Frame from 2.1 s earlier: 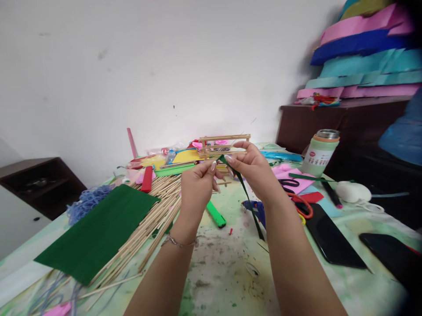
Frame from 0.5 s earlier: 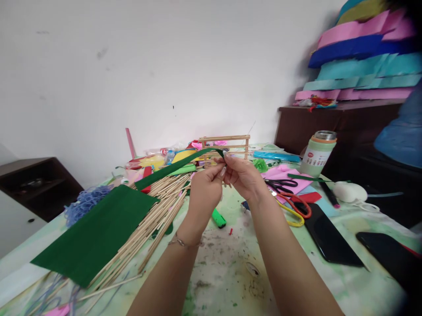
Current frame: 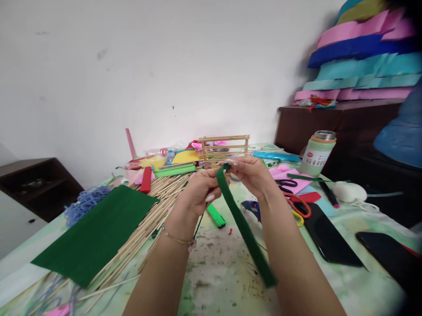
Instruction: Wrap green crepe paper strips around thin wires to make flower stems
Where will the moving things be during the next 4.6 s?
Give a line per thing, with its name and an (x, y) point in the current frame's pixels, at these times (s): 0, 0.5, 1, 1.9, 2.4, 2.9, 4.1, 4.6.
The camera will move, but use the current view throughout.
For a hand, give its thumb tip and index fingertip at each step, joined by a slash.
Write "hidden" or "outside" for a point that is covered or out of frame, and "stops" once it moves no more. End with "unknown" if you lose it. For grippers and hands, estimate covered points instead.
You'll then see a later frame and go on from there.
green crepe paper strip: (241, 223) (188, 167) (185, 167) (216, 167) (236, 189) (238, 184) (248, 201) (247, 196)
thin wire stem partly wrapped in green: (212, 189) (223, 168) (218, 173) (211, 170) (214, 170) (225, 169) (223, 169) (221, 173)
left hand: (232, 176)/(229, 177) (222, 173)/(229, 170) (226, 170)/(218, 187) (213, 168)/(211, 182) (215, 166)/(218, 179) (226, 167)/(227, 176) (219, 174)/(222, 178) (226, 171)/(228, 183)
right hand: (228, 161)/(226, 163) (223, 154)/(225, 161) (221, 168)/(214, 166) (218, 171)/(225, 186) (222, 164)/(216, 162) (229, 152)/(227, 158) (223, 159)/(233, 171) (222, 158)/(229, 168)

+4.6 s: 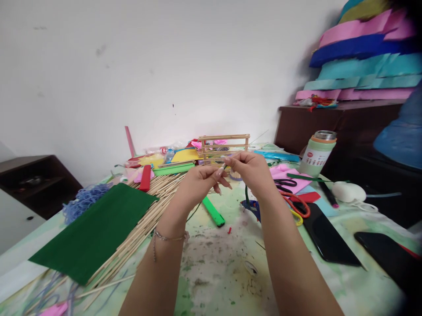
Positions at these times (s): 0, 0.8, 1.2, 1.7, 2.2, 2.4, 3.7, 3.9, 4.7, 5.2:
green crepe paper strip: (247, 195) (242, 200) (241, 197) (244, 195) (244, 197) (245, 201) (198, 132) (195, 152) (205, 147) (199, 146)
thin wire stem partly wrapped in green: (221, 172) (219, 172) (218, 172) (216, 172) (216, 175) (217, 176) (207, 198) (209, 193) (217, 166) (218, 165)
left hand: (226, 170)/(228, 182) (219, 177)/(217, 185) (216, 179)/(219, 184) (215, 177)/(215, 176) (215, 177)/(220, 178) (215, 179)/(221, 179) (219, 173)/(223, 175) (222, 173)/(224, 172) (217, 169)/(219, 173) (217, 169)/(219, 167)
right hand: (222, 157)/(229, 167) (217, 163)/(229, 174) (217, 169)/(225, 178) (215, 166)/(223, 173) (219, 175)/(222, 177) (222, 181)/(223, 179) (235, 146)/(233, 142) (223, 160)/(224, 156) (215, 158)/(215, 162) (219, 155)/(216, 157)

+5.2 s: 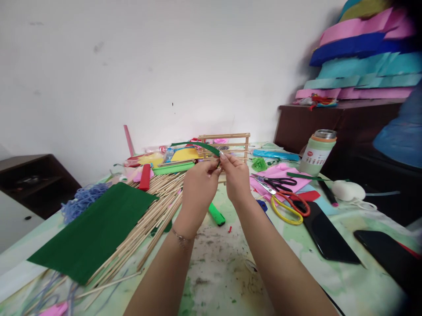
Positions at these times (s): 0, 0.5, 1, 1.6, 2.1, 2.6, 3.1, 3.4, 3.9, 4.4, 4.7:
green crepe paper strip: (200, 145) (189, 147) (221, 144) (212, 138) (216, 124) (222, 142) (207, 145) (197, 144) (201, 146) stops
thin wire stem partly wrapped in green: (219, 164) (216, 167) (223, 167) (222, 168) (224, 171) (224, 168) (222, 183) (221, 172) (219, 164) (224, 166) (220, 165)
left hand: (218, 168)/(220, 166) (214, 171)/(215, 179) (220, 172)/(222, 176) (221, 173)/(223, 177) (228, 169)/(229, 180) (225, 170)/(226, 172) (227, 173)/(224, 181) (226, 170)/(225, 175) (219, 169)/(218, 175) (225, 169)/(227, 172) (215, 170)/(218, 174)
right hand: (220, 154)/(217, 155) (215, 156)/(215, 162) (225, 155)/(226, 157) (224, 156)/(225, 156) (230, 153)/(228, 153) (228, 151)/(227, 152) (221, 155)/(221, 157) (223, 152)/(223, 156) (219, 152)/(219, 155) (226, 148)/(222, 157) (220, 152)/(219, 158)

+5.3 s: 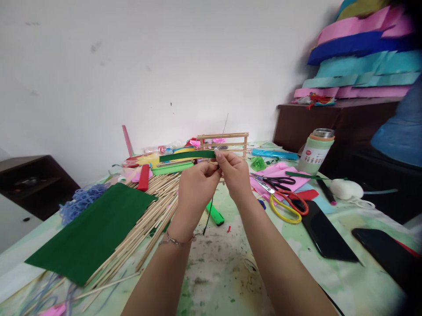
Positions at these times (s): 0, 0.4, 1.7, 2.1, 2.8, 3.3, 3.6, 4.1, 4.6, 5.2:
green crepe paper strip: (189, 155) (201, 141) (209, 128) (203, 128) (199, 136) (201, 139) (196, 142) (193, 144) (193, 151) (202, 139)
thin wire stem partly wrapped in green: (217, 173) (219, 166) (222, 166) (220, 172) (222, 168) (223, 166) (216, 188) (208, 194) (210, 179) (220, 167)
left hand: (221, 170)/(220, 177) (216, 170)/(216, 177) (221, 167)/(224, 164) (228, 170)/(229, 177) (227, 169)/(229, 174) (227, 168)/(225, 161) (228, 166)/(229, 167) (226, 171)/(225, 173) (217, 168)/(217, 178) (222, 168)/(224, 167)
right hand: (216, 152)/(213, 158) (220, 150)/(219, 154) (223, 150)/(224, 154) (224, 156)/(225, 159) (224, 158)/(220, 161) (224, 151)/(223, 154) (223, 152)/(221, 158) (219, 154)/(215, 159) (212, 158)/(214, 164) (222, 153)/(225, 157)

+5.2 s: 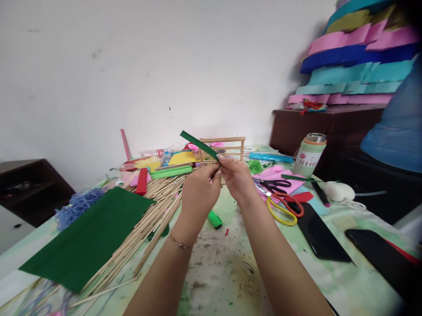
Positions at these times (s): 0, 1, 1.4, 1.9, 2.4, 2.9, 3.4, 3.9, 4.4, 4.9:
green crepe paper strip: (200, 144) (196, 143) (192, 144) (211, 146) (210, 149) (212, 142) (208, 149) (202, 154) (198, 170) (198, 158)
thin wire stem partly wrapped in green: (218, 170) (212, 176) (206, 187) (213, 193) (221, 176) (218, 201) (223, 176) (215, 197) (224, 203) (213, 176)
left hand: (219, 171)/(222, 170) (218, 172)/(222, 170) (223, 169)/(218, 179) (230, 179)/(228, 178) (222, 179)/(223, 180) (234, 180)/(235, 186) (223, 179)/(224, 188) (229, 178)/(231, 186) (232, 179)/(228, 181) (224, 169)/(221, 178)
right hand: (219, 157)/(222, 161) (217, 157)/(219, 160) (223, 152)/(213, 163) (223, 157)/(221, 159) (219, 160)/(219, 165) (229, 156)/(228, 166) (222, 157)/(222, 165) (222, 160)/(222, 171) (220, 160)/(220, 169) (235, 148)/(229, 143)

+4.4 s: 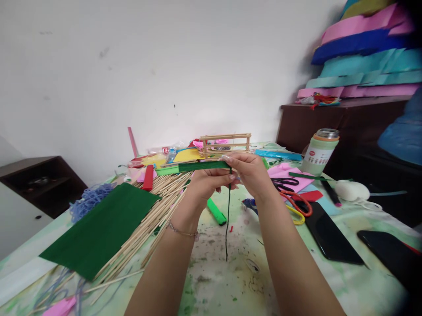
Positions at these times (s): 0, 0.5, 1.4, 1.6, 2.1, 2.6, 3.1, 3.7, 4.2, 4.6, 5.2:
green crepe paper strip: (203, 166) (202, 155) (237, 155) (235, 157) (242, 152) (243, 154) (245, 153) (237, 153) (226, 161) (227, 189) (228, 202)
thin wire stem partly wrapped in green: (229, 200) (217, 172) (224, 180) (223, 181) (219, 180) (225, 173) (217, 172) (221, 172) (216, 174) (208, 174) (175, 153)
left hand: (237, 175)/(234, 178) (229, 166)/(226, 175) (225, 180)/(224, 188) (223, 181)/(221, 188) (228, 173)/(222, 190) (222, 169)/(229, 174) (224, 167)/(223, 179) (219, 170)/(225, 174) (219, 172)/(219, 182) (215, 171)/(212, 183) (219, 169)/(224, 176)
right hand: (225, 156)/(225, 166) (241, 144)/(235, 140) (228, 170)/(236, 174) (225, 172)/(231, 176) (233, 165)/(237, 169) (230, 169)/(236, 173) (231, 168)/(231, 169) (225, 169)/(231, 171) (231, 167)/(232, 144) (222, 173)/(216, 177) (226, 184)/(227, 186)

